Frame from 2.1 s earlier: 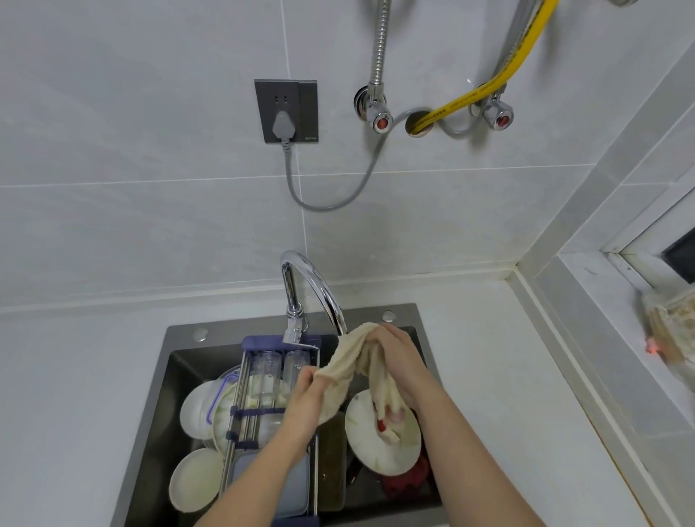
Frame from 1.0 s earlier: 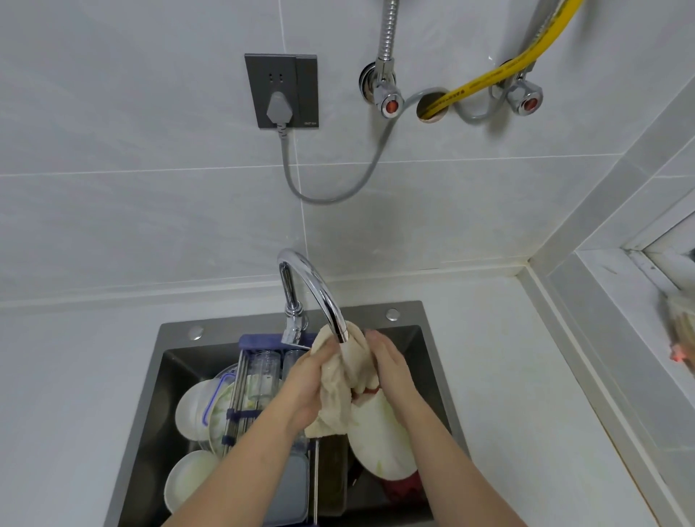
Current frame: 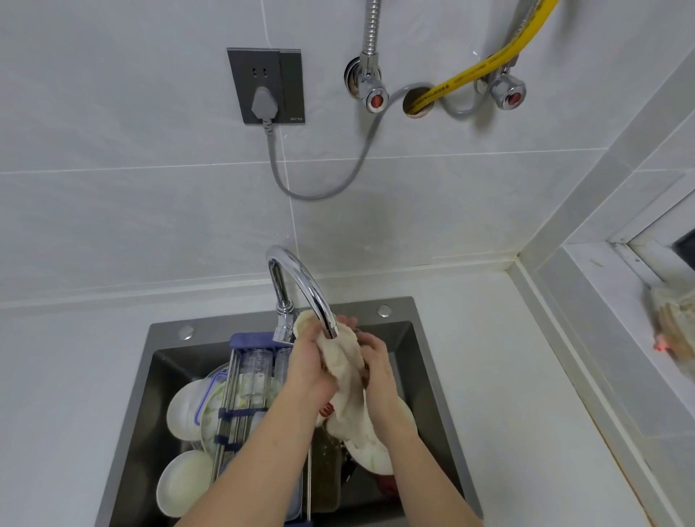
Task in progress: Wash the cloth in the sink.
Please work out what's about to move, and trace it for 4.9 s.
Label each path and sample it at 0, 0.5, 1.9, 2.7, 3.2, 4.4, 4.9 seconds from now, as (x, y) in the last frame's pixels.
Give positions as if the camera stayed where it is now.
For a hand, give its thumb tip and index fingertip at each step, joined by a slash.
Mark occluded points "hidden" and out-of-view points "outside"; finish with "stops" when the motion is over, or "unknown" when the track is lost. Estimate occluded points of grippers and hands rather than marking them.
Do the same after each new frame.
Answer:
cream cloth with red print: (344, 378) (342, 362) (332, 364) (347, 355) (334, 381) (330, 371) (336, 374)
left hand: (325, 319)/(345, 322) (327, 323)/(335, 327) (353, 377)/(346, 368) (345, 387)/(337, 362) (339, 384)/(338, 367) (343, 391)/(340, 366) (360, 404)/(353, 373)
right hand: (361, 346)/(352, 338) (326, 389)/(346, 363) (350, 344)/(348, 332) (334, 340)/(348, 347) (354, 327)/(334, 351) (336, 332)/(355, 320) (316, 335)/(340, 326)

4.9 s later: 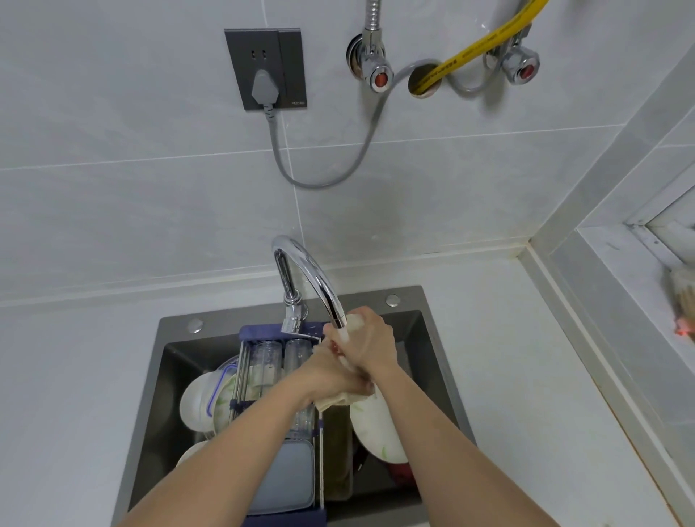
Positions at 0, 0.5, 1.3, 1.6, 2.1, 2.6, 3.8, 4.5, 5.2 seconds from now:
cream cloth with red print: (345, 364) (349, 378) (366, 393) (337, 370) (350, 404) (367, 399) (369, 397) (378, 384) (376, 405)
left hand: (371, 394)/(362, 363) (366, 401)/(350, 371) (372, 442)/(366, 375) (344, 419)/(339, 391) (349, 452)/(352, 418) (363, 425)/(353, 397) (386, 440)/(383, 412) (376, 430)/(376, 411) (377, 438)/(366, 404)
right hand: (325, 325)/(349, 317) (343, 347)/(353, 345) (365, 347)/(392, 352) (353, 356)/(358, 331) (368, 410)/(340, 352) (382, 390)/(385, 376) (394, 409)/(374, 352) (394, 378)/(386, 355) (403, 432)/(400, 403)

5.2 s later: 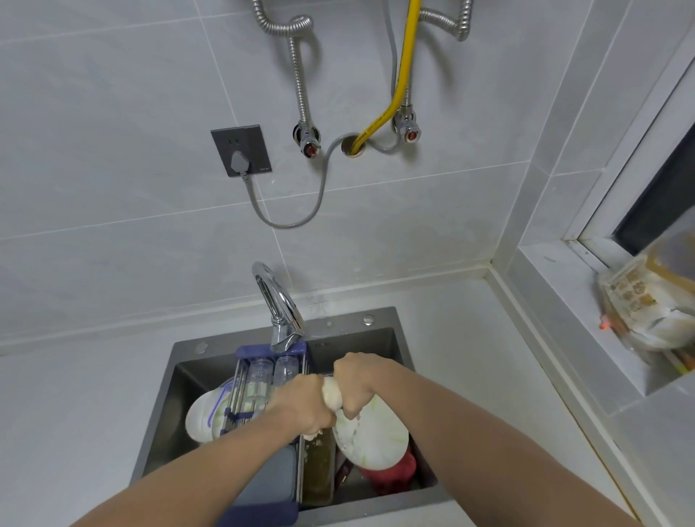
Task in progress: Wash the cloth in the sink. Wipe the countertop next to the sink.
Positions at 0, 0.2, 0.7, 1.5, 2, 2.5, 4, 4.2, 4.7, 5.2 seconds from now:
cream cloth with red print: (331, 394) (327, 384) (369, 397) outside outside hidden outside outside outside outside
left hand: (330, 421)/(326, 397) (324, 401)/(320, 377) (358, 410)/(356, 390) outside unknown
right hand: (352, 416)/(351, 392) (344, 399)/(342, 377) (376, 416)/(381, 368) outside unknown

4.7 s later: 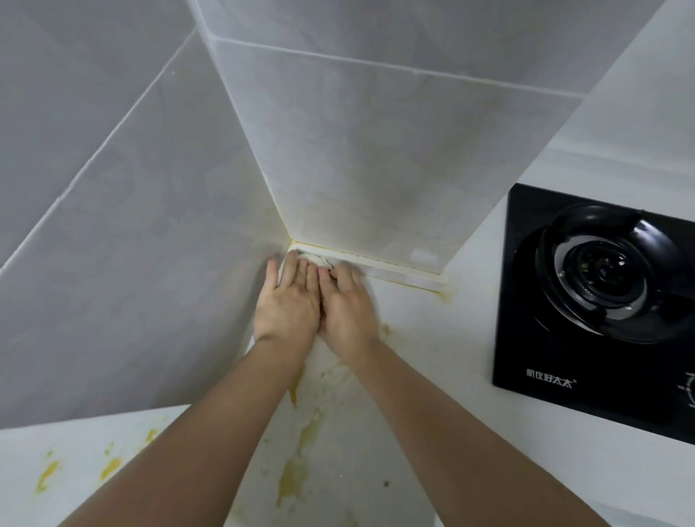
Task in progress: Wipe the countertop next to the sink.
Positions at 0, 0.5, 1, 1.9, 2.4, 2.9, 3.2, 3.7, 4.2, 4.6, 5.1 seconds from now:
cream cloth with red print: (316, 267) (308, 344) (320, 411) (359, 376) (397, 400) (402, 385) (396, 375) (398, 370) (370, 364) (340, 353) (336, 353)
left hand: (312, 298)/(316, 253) (295, 376)/(294, 326) (281, 412)/(294, 372) (336, 331)/(341, 336) (428, 304)/(423, 298) (425, 295)/(427, 288) (438, 292)/(447, 273) (418, 300)/(443, 281) (376, 294)/(415, 275) (312, 274)/(330, 242) (296, 275)/(295, 248)
right hand: (318, 301)/(322, 274) (320, 380)/(311, 337) (344, 405)/(354, 389) (416, 380)/(412, 385) (419, 315)/(401, 307) (427, 309)/(432, 298) (460, 312)/(452, 302) (484, 287)/(448, 287) (468, 327)/(442, 330) (431, 324)/(414, 327) (418, 348)/(407, 352)

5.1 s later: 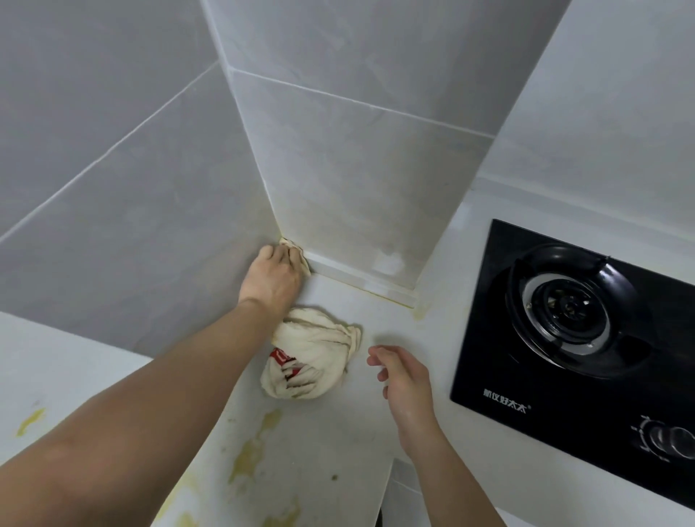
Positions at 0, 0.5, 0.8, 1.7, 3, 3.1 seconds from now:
cream cloth with red print: (307, 348) (309, 353) (309, 353) (347, 377) (401, 365) (392, 366)
left hand: (281, 272)/(285, 249) (284, 292)/(290, 270) (286, 281)/(293, 270) (354, 294)/(341, 295) (457, 313)/(473, 289) (438, 334)/(459, 308)
right hand: (379, 349)/(369, 352) (379, 364)/(371, 372) (387, 380)/(377, 385) (443, 361)/(433, 362) (507, 407)/(494, 405) (498, 399)/(486, 399)

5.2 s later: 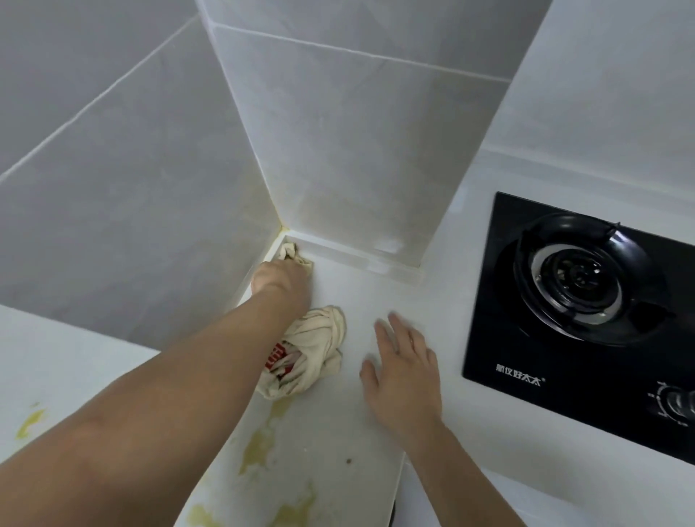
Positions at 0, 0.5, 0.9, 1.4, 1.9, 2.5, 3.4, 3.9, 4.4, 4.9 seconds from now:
cream cloth with red print: (304, 342) (299, 405) (285, 429) (294, 417) (289, 433) (299, 481) (256, 518) outside (202, 495) (104, 469)
left hand: (289, 283)/(287, 279) (264, 358)/(262, 333) (252, 375)/(246, 328) (300, 366)/(307, 335) (322, 427)/(292, 358) (317, 485)/(334, 436) (271, 499)/(281, 447) (290, 526)/(301, 472) (214, 464)/(234, 416) (102, 443)/(116, 400)
right hand: (369, 358)/(379, 324) (350, 341)/(366, 308) (347, 341)/(364, 308) (345, 344)/(363, 309) (345, 339)/(360, 315) (411, 356)/(417, 333) (396, 365)/(418, 334) (296, 460)/(317, 406) (234, 434)/(272, 391) (225, 435)/(272, 387)

